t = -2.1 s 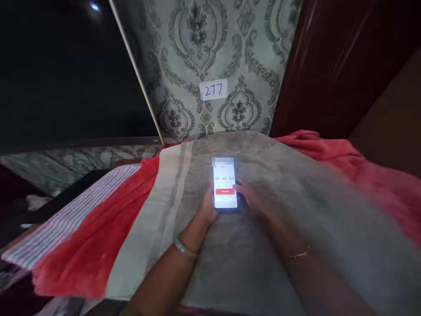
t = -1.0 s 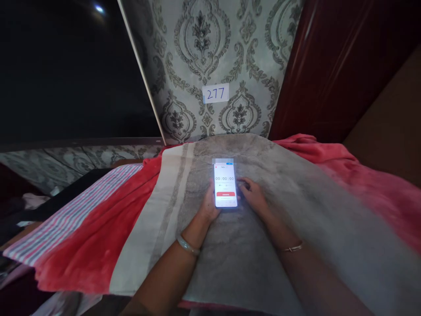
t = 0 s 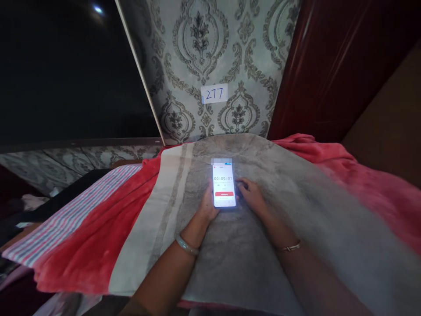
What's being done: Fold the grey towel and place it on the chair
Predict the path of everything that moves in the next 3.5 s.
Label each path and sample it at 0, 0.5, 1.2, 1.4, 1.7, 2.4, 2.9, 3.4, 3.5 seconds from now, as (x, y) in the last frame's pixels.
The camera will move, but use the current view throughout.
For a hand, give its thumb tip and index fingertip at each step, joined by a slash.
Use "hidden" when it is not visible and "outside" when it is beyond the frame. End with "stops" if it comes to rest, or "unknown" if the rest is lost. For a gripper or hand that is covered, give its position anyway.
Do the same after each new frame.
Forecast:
right hand: (238, 185)/(233, 181) (238, 186)/(234, 181) (244, 209)/(243, 195) stops

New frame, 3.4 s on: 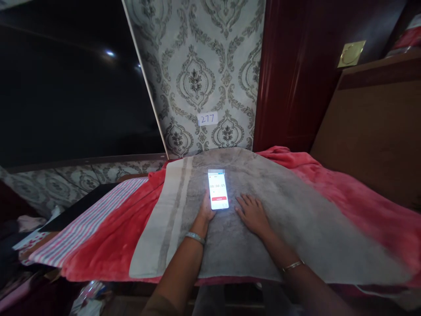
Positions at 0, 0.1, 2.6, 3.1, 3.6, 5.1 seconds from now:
smartphone with lit screen: (218, 190) (218, 190) hidden (89, 223) stops

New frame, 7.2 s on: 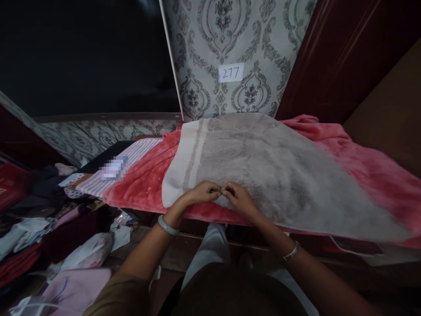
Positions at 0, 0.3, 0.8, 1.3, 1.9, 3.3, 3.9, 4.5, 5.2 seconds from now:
left hand: (221, 195)/(218, 199) (221, 195)/(219, 198) (222, 193)/(216, 197) (222, 193)/(215, 196) (223, 192)/(215, 196) (229, 201)/(227, 202) (204, 199)/(211, 199) (167, 203)/(181, 197) (205, 183)/(202, 170)
right hand: (223, 192)/(221, 194) (222, 192)/(221, 196) (231, 187)/(232, 193) (231, 221)/(238, 226) (232, 199)/(229, 201) (242, 228)/(234, 227) (248, 210)/(241, 213) (251, 204)/(244, 206) (254, 186)/(250, 175)

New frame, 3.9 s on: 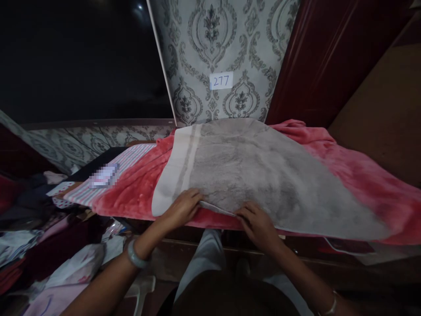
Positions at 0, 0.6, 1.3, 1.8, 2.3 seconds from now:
left hand: (196, 205)/(203, 205) (159, 211)/(173, 203) (198, 189)/(196, 175) (194, 188)/(191, 176) (216, 189)/(216, 178)
right hand: (240, 215)/(233, 218) (242, 209)/(236, 211) (246, 190)/(242, 180) (270, 199)/(266, 187) (288, 185)/(287, 174)

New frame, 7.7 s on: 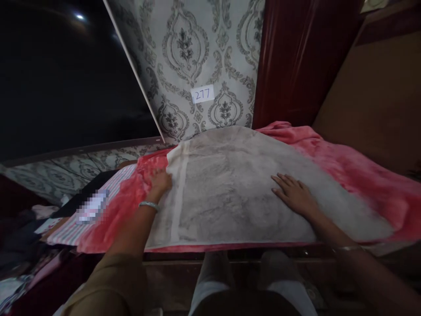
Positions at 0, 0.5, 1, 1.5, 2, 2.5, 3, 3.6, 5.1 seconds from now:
right hand: (272, 189)/(271, 178) (271, 186)/(269, 174) (308, 176)/(310, 168) (273, 170)/(271, 163) (261, 167)/(259, 159) (235, 183)/(232, 174) (234, 182)/(231, 174) (226, 178)/(224, 170) (285, 157)/(287, 153)

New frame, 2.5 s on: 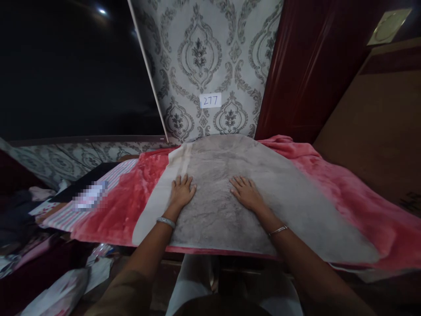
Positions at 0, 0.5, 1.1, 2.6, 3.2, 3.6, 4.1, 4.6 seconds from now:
left hand: (195, 186)/(192, 178) (192, 185)/(193, 177) (192, 186)/(193, 179) (194, 166)/(192, 160) (203, 191)/(204, 181) (168, 195)/(167, 186) (203, 222)/(203, 205) (157, 225)/(158, 214)
right hand: (232, 190)/(230, 180) (231, 189)/(229, 180) (224, 183)/(223, 176) (284, 170)/(286, 167) (245, 191)/(245, 182) (307, 205)/(307, 195) (252, 219)/(249, 206) (299, 232)/(294, 212)

